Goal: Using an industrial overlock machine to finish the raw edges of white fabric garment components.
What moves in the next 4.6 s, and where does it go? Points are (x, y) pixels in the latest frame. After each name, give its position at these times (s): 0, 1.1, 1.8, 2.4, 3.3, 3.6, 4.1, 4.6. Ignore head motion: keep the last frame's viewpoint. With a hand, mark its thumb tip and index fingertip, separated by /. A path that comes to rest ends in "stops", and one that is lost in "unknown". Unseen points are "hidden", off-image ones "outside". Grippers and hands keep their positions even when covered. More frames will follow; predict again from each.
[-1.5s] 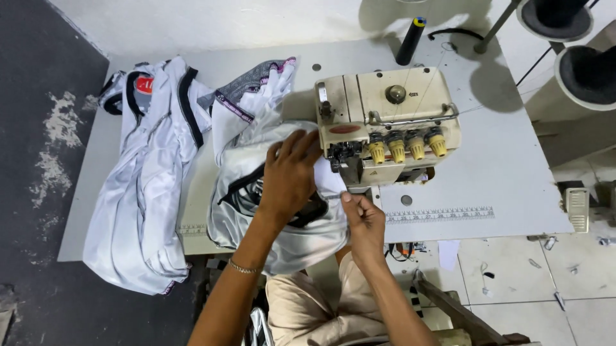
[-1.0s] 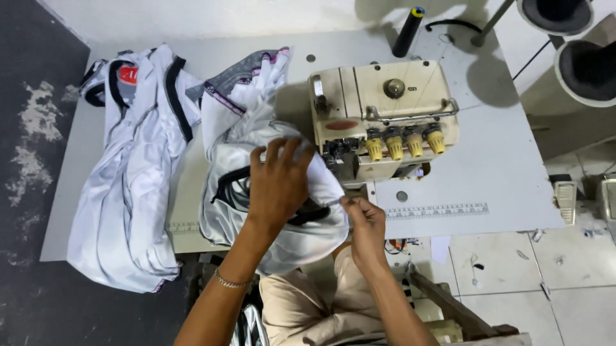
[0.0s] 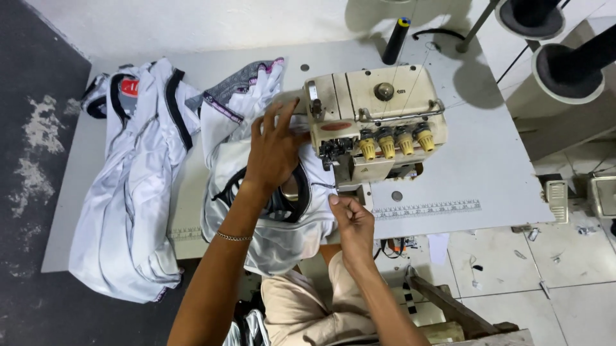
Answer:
left hand: (297, 139)/(308, 139) (316, 166)/(315, 148) (322, 180)/(322, 172) (321, 171)/(319, 158) (292, 181)/(284, 164) (210, 222)/(198, 207) (326, 193)/(322, 181) (322, 189)/(319, 159)
right hand: (334, 199)/(329, 208) (339, 209)/(336, 216) (336, 209)/(334, 218) (338, 209)/(337, 222) (339, 208)/(337, 219) (348, 220)/(340, 217) (346, 247)/(344, 255) (340, 231)/(337, 238)

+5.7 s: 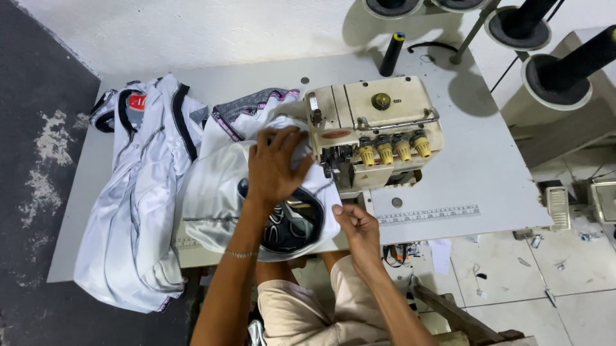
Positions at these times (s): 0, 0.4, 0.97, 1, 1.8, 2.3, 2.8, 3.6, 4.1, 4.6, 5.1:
left hand: (314, 157)/(305, 134) (324, 187)/(309, 177) (319, 174)/(311, 155) (318, 173)/(311, 154) (284, 189)/(275, 176) (274, 197)/(273, 204) (281, 228)/(275, 223) (309, 188)/(319, 178) (312, 185)/(313, 168) (306, 155)/(308, 141) (275, 217)/(250, 202)
right hand: (339, 209)/(336, 212) (345, 226)/(348, 241) (346, 233)/(348, 245) (345, 233)/(348, 244) (335, 220)/(332, 214) (334, 241)/(332, 247) (321, 231)/(328, 233) (335, 244)/(335, 242) (342, 243)/(350, 229) (327, 215)/(339, 205) (336, 192)/(344, 186)

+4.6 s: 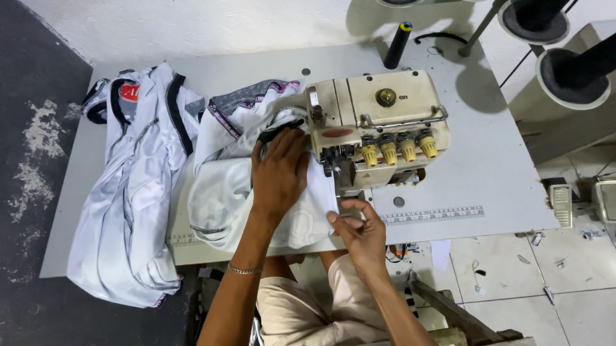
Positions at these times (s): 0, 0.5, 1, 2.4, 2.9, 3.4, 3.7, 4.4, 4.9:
white jersey with black trim: (252, 175) (256, 169) (256, 176) (247, 179) (246, 175) (243, 172) (238, 171) (242, 185) (243, 186)
left hand: (306, 152)/(308, 137) (272, 216)/(246, 201) (192, 132)/(191, 107) (324, 191)/(326, 186) (323, 171)/(322, 168) (318, 158)/(314, 153) (308, 147)/(309, 135) (276, 170)/(294, 150) (309, 203)/(312, 176)
right hand: (326, 216)/(339, 205) (336, 193)/(344, 186) (335, 198)/(340, 186) (338, 202)/(330, 193) (344, 192)/(336, 183) (366, 198)/(360, 193) (365, 197)/(359, 195) (310, 232)/(308, 221) (323, 218)/(315, 225)

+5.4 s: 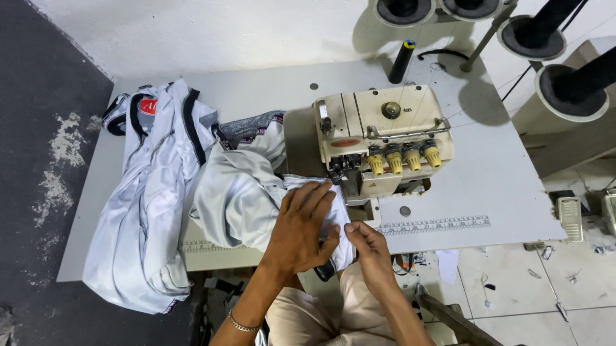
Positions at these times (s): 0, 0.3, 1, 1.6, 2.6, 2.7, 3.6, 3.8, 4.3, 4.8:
white jersey with black trim: (258, 194) (258, 198) (254, 193) (254, 196) (259, 195) (259, 195) (262, 186) (260, 189) (258, 188) (249, 180)
left hand: (336, 228)/(334, 195) (335, 226)/(335, 194) (326, 207)/(330, 187) (312, 188)/(314, 174) (326, 207)/(324, 192) (325, 202)/(323, 186) (336, 210)/(328, 193) (331, 205)/(328, 190) (326, 189)/(324, 173) (304, 144)/(310, 140)
right hand: (347, 227)/(345, 240) (345, 229)/(342, 242) (340, 229)/(335, 232) (340, 225)/(333, 225) (340, 250)/(340, 248) (339, 247)/(340, 239) (344, 230)/(344, 243) (343, 231)/(345, 241) (340, 228)/(338, 239) (299, 234)/(306, 210)

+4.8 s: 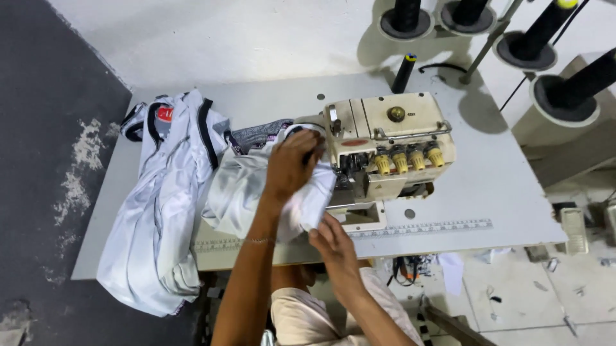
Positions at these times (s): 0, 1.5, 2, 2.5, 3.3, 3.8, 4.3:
white jersey with black trim: (265, 183) (288, 226) (274, 241) outside hidden hidden hidden
white jersey with black trim: (159, 211) (159, 211) (159, 211) (159, 211) (163, 203) (106, 97) (231, 195)
left hand: (316, 149)/(322, 145) (329, 220)/(323, 215) (313, 327)/(311, 297) outside (212, 163)/(202, 155) outside (204, 221)/(216, 211)
right hand: (313, 233)/(318, 212) (394, 216)/(392, 222) (335, 336)/(331, 304) (262, 318)/(256, 297) unknown

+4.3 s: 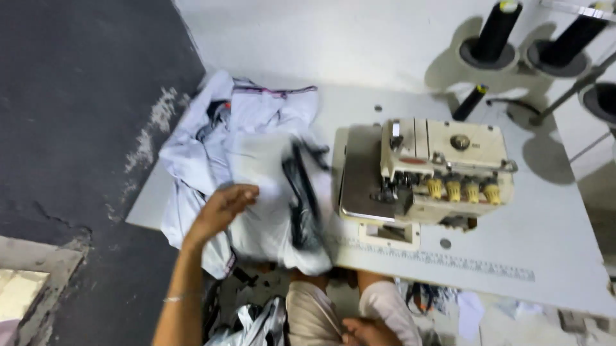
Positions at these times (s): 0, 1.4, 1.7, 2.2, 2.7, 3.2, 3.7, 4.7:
white jersey with black trim: (274, 178) (279, 187) (288, 199) (265, 171) (299, 180) (303, 181) (301, 180) (300, 177)
left hand: (249, 195)/(260, 189) (312, 273)/(312, 268) (298, 254)/(292, 237) (233, 121)/(226, 124) (364, 183)/(365, 172) (364, 182)/(379, 164) (368, 163)/(370, 160) (371, 164)/(374, 151)
right hand: (346, 334)/(345, 321) (317, 296)/(320, 272) (344, 255)/(344, 256) (304, 238)/(300, 242) (377, 226)/(373, 232) (388, 223)/(382, 230) (389, 219)/(383, 229) (381, 225)/(375, 234)

